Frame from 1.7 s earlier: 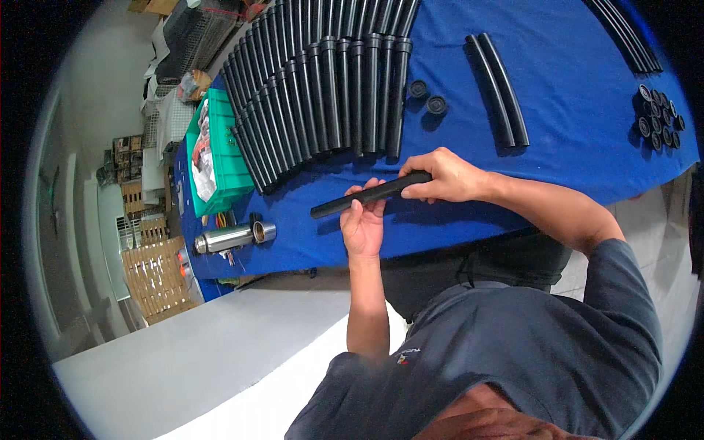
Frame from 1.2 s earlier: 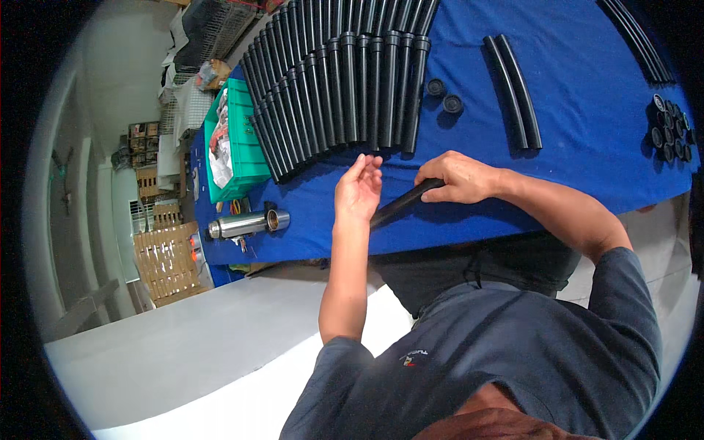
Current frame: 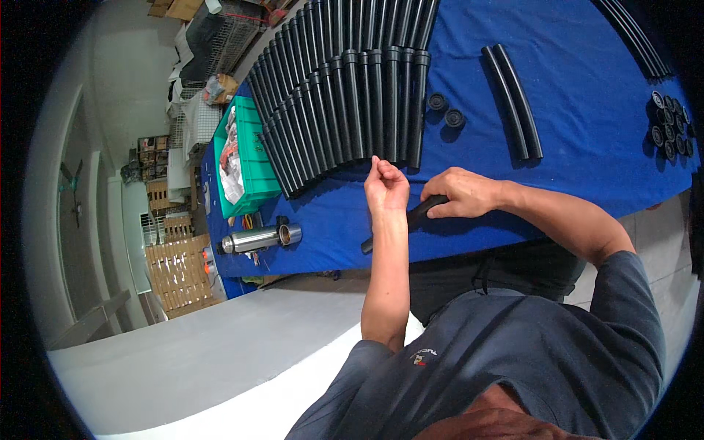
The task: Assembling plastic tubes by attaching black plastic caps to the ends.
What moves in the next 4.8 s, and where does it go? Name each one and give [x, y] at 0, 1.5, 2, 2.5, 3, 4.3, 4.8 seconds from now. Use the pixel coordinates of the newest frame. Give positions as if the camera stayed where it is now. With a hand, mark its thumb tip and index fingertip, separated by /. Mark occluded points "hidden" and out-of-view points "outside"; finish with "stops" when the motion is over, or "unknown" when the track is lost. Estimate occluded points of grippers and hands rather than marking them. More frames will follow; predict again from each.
black plastic tube with cap: [410, 219] [394, 202] stops
left hand: [369, 155]/[373, 159] [380, 212]/[378, 196] [382, 212]/[383, 195] [381, 212]/[383, 196] [382, 215]/[381, 196] [374, 212]/[377, 196] [380, 206]/[385, 191]
right hand: [434, 216]/[428, 202] [429, 202]/[425, 183] [436, 203]/[428, 184] [434, 205]/[430, 188] [430, 202]/[424, 180] [424, 203]/[424, 183] [430, 196]/[429, 176]

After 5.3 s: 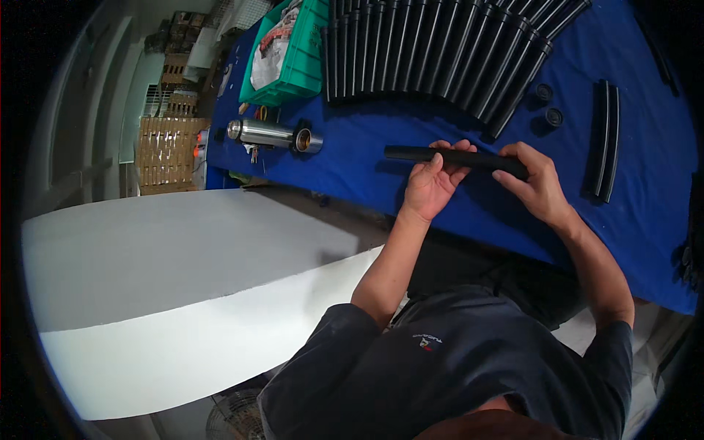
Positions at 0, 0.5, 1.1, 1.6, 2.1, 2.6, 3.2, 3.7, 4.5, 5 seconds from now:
black plastic tube with cap: [458, 158] [458, 157] [458, 157] [455, 158] [457, 157] [459, 151] [448, 28] outside outside hidden
right hand: [498, 177]/[502, 157] [497, 176]/[502, 159] [497, 172]/[502, 156] [496, 170]/[499, 160] [496, 169]/[497, 156] [503, 152]/[501, 145] [505, 174]/[491, 146] [488, 182]/[476, 170] [485, 185]/[474, 174] [482, 187]/[476, 183]

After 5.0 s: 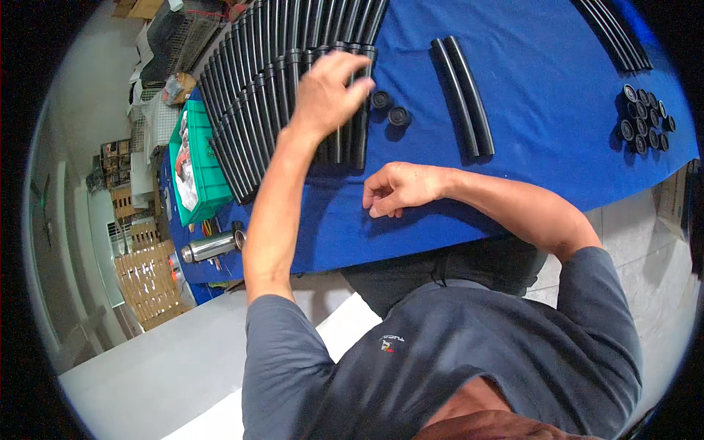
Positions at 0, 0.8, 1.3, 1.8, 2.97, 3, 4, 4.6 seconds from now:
black plastic tube: [458, 96] [458, 96] [459, 98] [448, 99] [356, 208] stops
left hand: [365, 80]/[364, 57] [394, 81]/[399, 57] [439, 95]/[450, 88] [462, 115]/[458, 106] [343, 213]/[331, 207] [346, 212]/[334, 205] [355, 222]/[346, 201] [347, 220]/[347, 207]
right hand: [372, 215]/[371, 211] [371, 215]/[371, 210] [370, 216]/[369, 210] [372, 216]/[370, 210] [370, 225]/[351, 200] [370, 223]/[351, 200] [373, 214]/[350, 203] [373, 216]/[348, 205]

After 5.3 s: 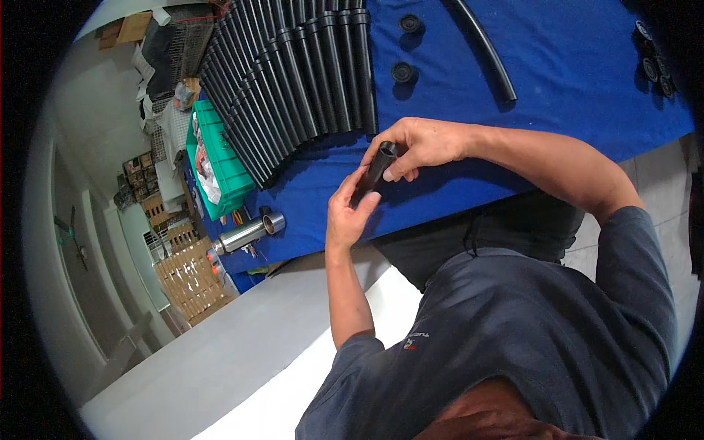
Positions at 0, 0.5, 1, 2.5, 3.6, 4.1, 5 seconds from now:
black plastic tube: [373, 174] [349, 179] [368, 175] [348, 175] [350, 176] [350, 171] [362, 163]
round black plastic cap: [404, 74] [404, 74] [404, 74] [400, 72] [392, 144] [391, 143] [399, 133]
left hand: [379, 193]/[369, 173] [324, 190]/[332, 179] [370, 189]/[357, 188] [354, 175]/[351, 155] [366, 166]/[359, 151] [365, 163]/[360, 148] [354, 169]/[354, 154]
right hand: [391, 180]/[364, 168] [399, 193]/[357, 161] [391, 178]/[363, 162] [409, 86]/[387, 65] [404, 152]/[391, 135] stops

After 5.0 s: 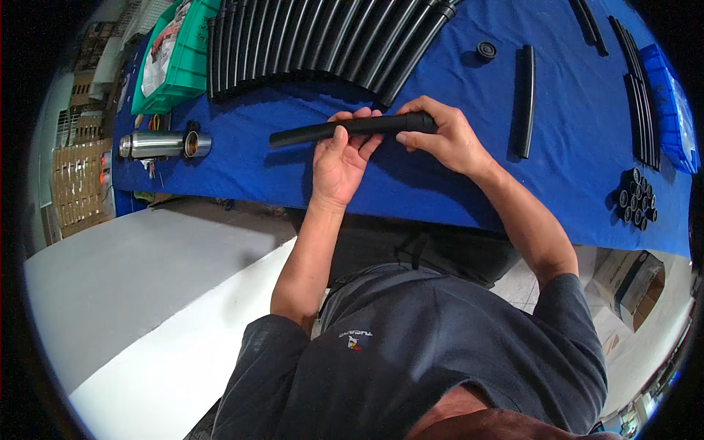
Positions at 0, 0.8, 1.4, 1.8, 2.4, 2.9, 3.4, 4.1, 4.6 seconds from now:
round black plastic cap: [420, 122] [412, 130] [407, 130] [397, 128] [400, 125] [398, 127] [397, 130] [409, 133] [409, 130]
left hand: [338, 129]/[346, 115] [341, 136]/[343, 121] [332, 137]/[337, 119] [327, 136]/[335, 121] [323, 134]/[332, 118] [325, 136]/[335, 119] [325, 137]/[334, 119] [339, 137]/[345, 118] [343, 138]/[343, 120]
right hand: [402, 137]/[401, 116] [399, 143]/[397, 118] [392, 140]/[393, 120] [388, 139]/[385, 125] [386, 140]/[386, 124] [387, 141]/[386, 125] [386, 143]/[387, 117] [393, 137]/[399, 119] [393, 140]/[396, 128]

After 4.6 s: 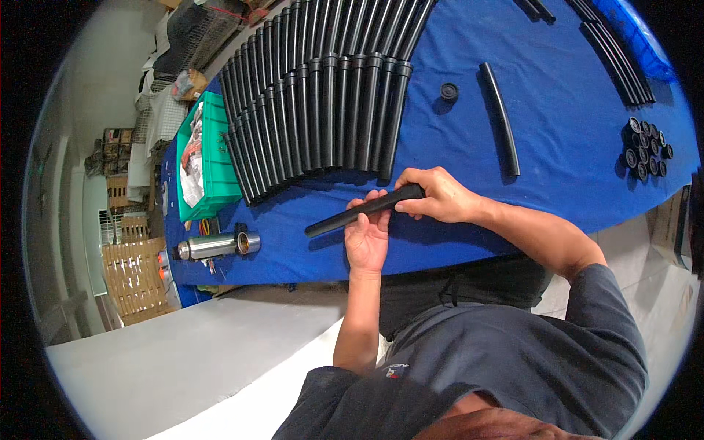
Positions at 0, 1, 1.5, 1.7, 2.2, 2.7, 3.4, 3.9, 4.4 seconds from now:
black plastic tube: [364, 209] [364, 207] [363, 209] [362, 208] [379, 208] [329, 127] [336, 108] stops
round black plastic cap: [412, 191] [414, 189] [412, 189] [411, 188] [411, 184] [334, 82] [342, 57] [341, 57] [348, 55]
left hand: [362, 215]/[358, 200] [362, 213]/[361, 197] [359, 215]/[359, 199] [361, 213]/[361, 197] [365, 229]/[359, 207] [339, 151]/[321, 124] [348, 102]/[334, 78] [349, 103]/[331, 83] [501, 125]/[494, 106]
right hand: [401, 205]/[402, 193] [401, 202]/[401, 188] [400, 201]/[399, 191] [400, 199]/[399, 190] [394, 203]/[390, 194] [395, 190]/[396, 177] [395, 189]/[396, 181] [395, 190]/[398, 182] [399, 194]/[395, 183]

